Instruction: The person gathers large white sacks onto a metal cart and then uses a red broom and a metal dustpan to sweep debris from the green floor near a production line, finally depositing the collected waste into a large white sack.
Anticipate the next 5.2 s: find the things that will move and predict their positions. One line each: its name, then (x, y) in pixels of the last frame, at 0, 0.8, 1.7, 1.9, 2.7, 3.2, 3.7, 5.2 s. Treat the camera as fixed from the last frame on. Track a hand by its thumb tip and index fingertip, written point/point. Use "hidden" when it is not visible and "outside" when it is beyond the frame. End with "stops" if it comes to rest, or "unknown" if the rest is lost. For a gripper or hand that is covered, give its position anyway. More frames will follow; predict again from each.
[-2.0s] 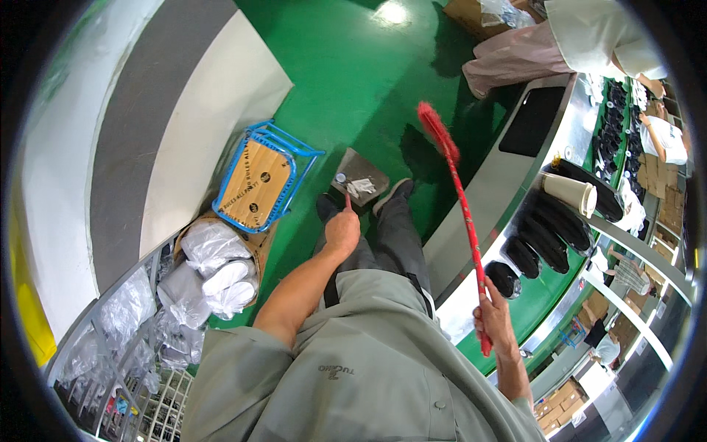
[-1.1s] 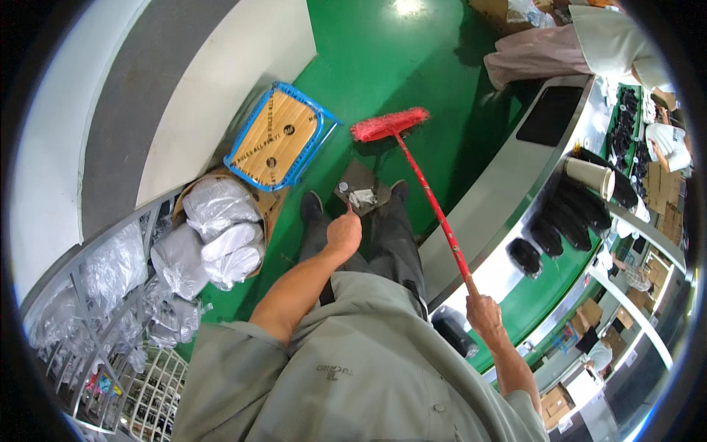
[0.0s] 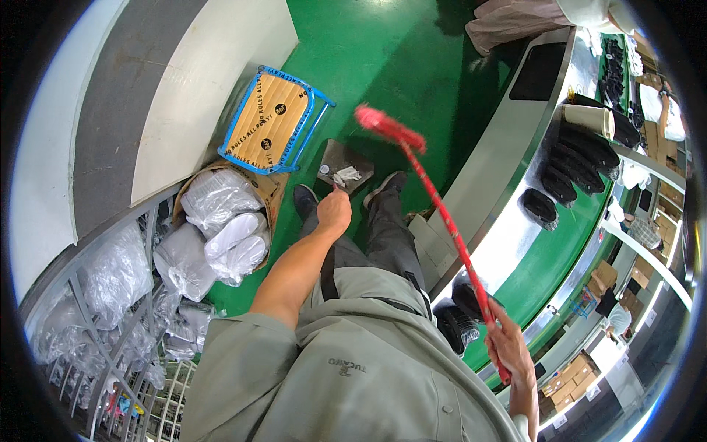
red broom: (444, 212) (406, 178) (462, 186) (475, 165) (426, 170) (423, 134) (379, 144) (402, 104)
metal dustpan with red handle: (345, 169) (335, 181) (396, 126) (413, 91) (488, 60) (493, 78) (472, 77) (450, 56)
left hand: (343, 198)/(339, 200) (334, 208)/(333, 208) (359, 115)/(346, 117) (371, 69)/(357, 71) (489, 25)/(480, 17) (502, 44)/(501, 38) (488, 48)/(490, 45) (488, 16)/(483, 11)
right hand: (492, 324)/(492, 304) (444, 271)/(444, 249) (426, 257)/(434, 245) (444, 216)/(452, 209) (361, 210)/(386, 211) (360, 106)/(381, 126) (345, 93)/(351, 119) (366, 36)/(365, 63)

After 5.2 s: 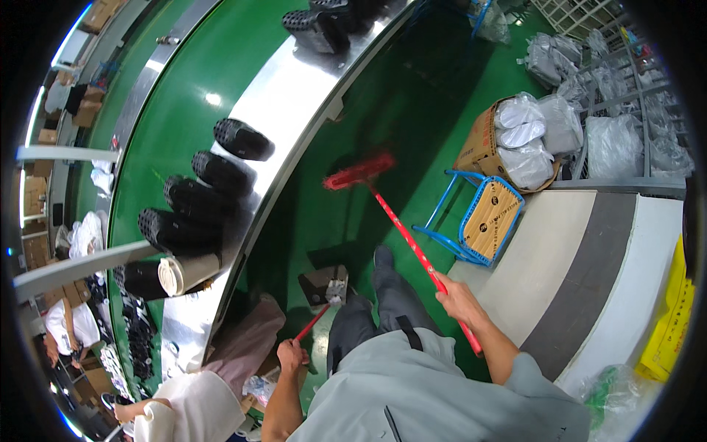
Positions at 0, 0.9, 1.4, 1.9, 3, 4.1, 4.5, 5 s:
red broom: (404, 232) (408, 182) (410, 249) (389, 314) (362, 345) (400, 329) (418, 385) (385, 362)
metal dustpan with red handle: (326, 287) (338, 266) (326, 274) (315, 295) (349, 369) (345, 378) (352, 375) (360, 386)
left hand: (295, 340)/(299, 344) (302, 335)/(303, 337) (297, 327)/(298, 328) (294, 329)/(290, 330) (347, 401)/(350, 404) (343, 406)/(343, 408) (346, 405)/(347, 407) (368, 413)/(373, 415)
right hand: (441, 292)/(437, 267) (432, 248)/(430, 223) (425, 320)/(431, 296) (408, 368)/(409, 345) (418, 372)/(404, 355) (429, 357)/(421, 340) (458, 413)/(451, 400) (428, 379)/(416, 368)

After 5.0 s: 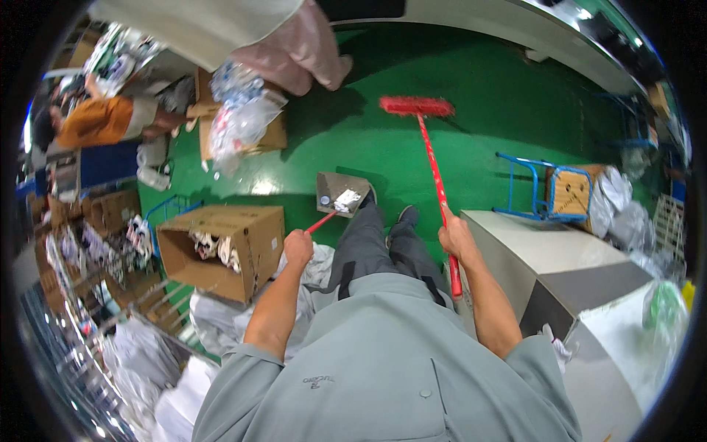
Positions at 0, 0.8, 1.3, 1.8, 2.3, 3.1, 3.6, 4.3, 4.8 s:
red broom: (435, 171) (349, 188) (423, 258) (462, 225) (431, 250) (366, 287) (315, 261) (322, 200) (357, 233)
metal dustpan with red handle: (341, 194) (339, 242) (326, 233) (340, 191) (378, 141) (373, 165) (370, 173) (379, 160) (369, 154)
left hand: (307, 233)/(305, 242) (315, 283)/(319, 290) (299, 263)/(299, 270) (293, 203)/(289, 210) (329, 135)/(321, 134) (356, 131)/(352, 125) (360, 150)/(360, 150) (351, 175)/(352, 175) (357, 146)/(357, 148)
right hand: (446, 235)/(447, 213) (384, 230)/(376, 208) (465, 326)/(460, 302) (457, 278)/(462, 255) (398, 310)/(416, 291) (305, 298)/(330, 299) (244, 271)/(268, 278) (258, 225)/(276, 227) (305, 231)/(328, 239)

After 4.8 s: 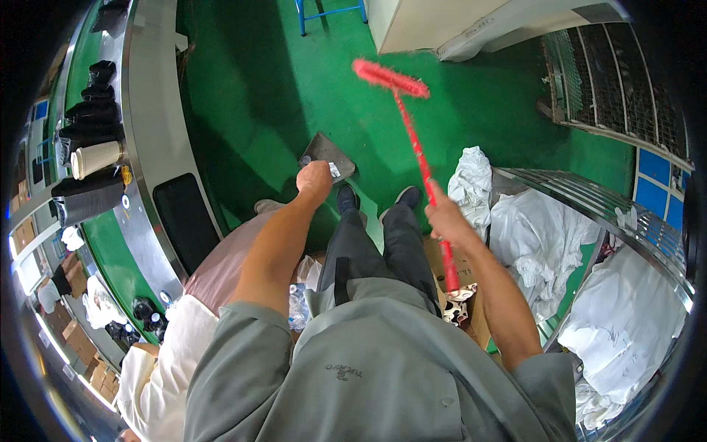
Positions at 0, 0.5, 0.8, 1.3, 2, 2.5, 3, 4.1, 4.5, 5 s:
red broom: (421, 157) (395, 213) (415, 140) (379, 170) (420, 188) (461, 167) (443, 68) outside outside outside
metal dustpan with red handle: (327, 160) (316, 165) (327, 182) (357, 218) (348, 206) (329, 160) (298, 106) (300, 77) (302, 65) (293, 68)
left hand: (322, 175)/(323, 175) (328, 180)/(328, 181) (323, 227)/(321, 233) (351, 255)/(352, 261) (349, 247)/(348, 251) (329, 195)/(326, 200) (281, 120)/(275, 127) (268, 57)/(267, 64) (269, 2)/(260, 1) unknown
right hand: (430, 214)/(433, 187) (471, 276)/(458, 250) (491, 194)/(472, 165) (432, 204)/(410, 181) (491, 242)/(477, 213) (532, 219)/(517, 196) (491, 86)/(477, 80) outside outside outside

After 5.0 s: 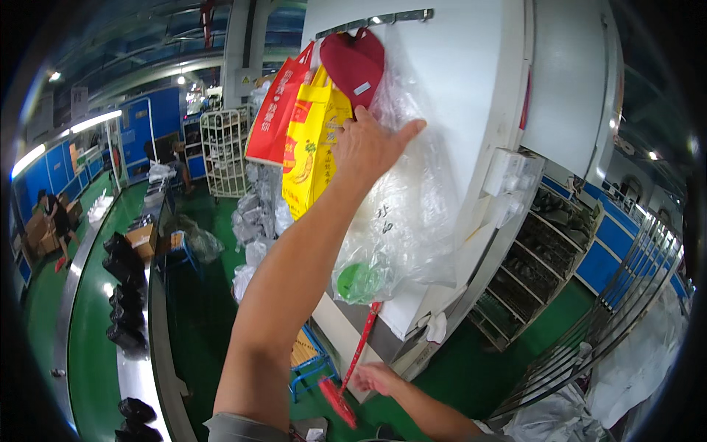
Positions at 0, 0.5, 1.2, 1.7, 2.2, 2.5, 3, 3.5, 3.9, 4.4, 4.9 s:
clear plastic bag with green item: (395, 204) (412, 144) (432, 420) outside outside outside outside outside outside outside outside
large white sack: (481, 439) (481, 439) (481, 439) (481, 439) (481, 439) (481, 439) outside outside outside outside (455, 430)
left hand: (414, 132)/(360, 123) (331, 10)/(324, 13) (481, 376)/(467, 377) (448, 439)/(462, 410) outside (478, 430)/(475, 423) (472, 441)/(474, 426) (430, 441)/(431, 439) (447, 423)/(441, 424) (439, 427)/(434, 431) (456, 403)/(454, 394)
right hand: (364, 367)/(361, 371) (470, 404)/(465, 405) (432, 409)/(486, 372) (462, 423)/(454, 424) outside outside outside outside outside outside outside

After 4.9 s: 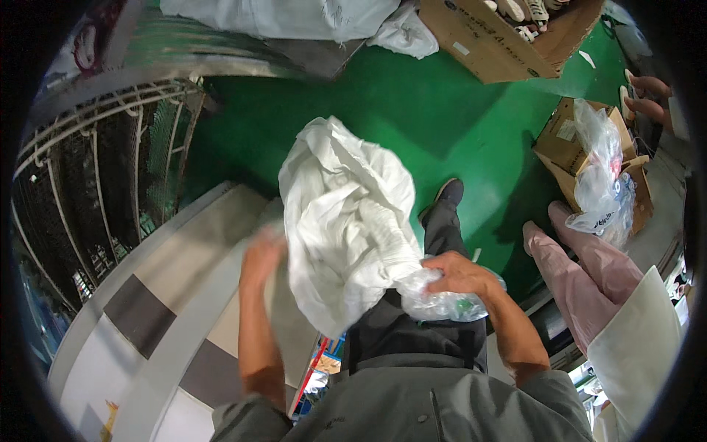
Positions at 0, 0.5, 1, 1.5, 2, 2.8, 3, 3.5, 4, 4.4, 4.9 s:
clear plastic bag with green item: (444, 296) (528, 266) (450, 194) (442, 159) (436, 136) hidden hidden hidden hidden hidden hidden
large white sack: (346, 221) (431, 175) (419, 156) (427, 144) (441, 139) (441, 139) (441, 139) (463, 122) (447, 125) (436, 154) (411, 196)
crumpled white sack: (404, 33) (404, 33) (404, 33) (404, 33) (394, 32) (377, 162) (398, 195) (460, 206) (476, 199) hidden hidden
left hand: (294, 239)/(280, 229) (352, 218)/(342, 205) (374, 144)/(364, 131) (360, 152)/(355, 129) (399, 48)/(376, 38) (385, 241)/(379, 237) (407, 267)/(407, 250) (450, 113)/(449, 96) (408, 117)/(409, 117) (463, 215)/(471, 199) (398, 287)/(407, 243)
right hand: (429, 292)/(424, 275) (527, 246)/(537, 233) (469, 188)/(474, 184) (448, 159)/(454, 142) (422, 208)/(426, 193) (401, 217)/(388, 205) (435, 241)/(425, 229) (495, 236)/(490, 227) (520, 230)/(517, 221) (443, 190)/(432, 191) (425, 178)/(444, 169)

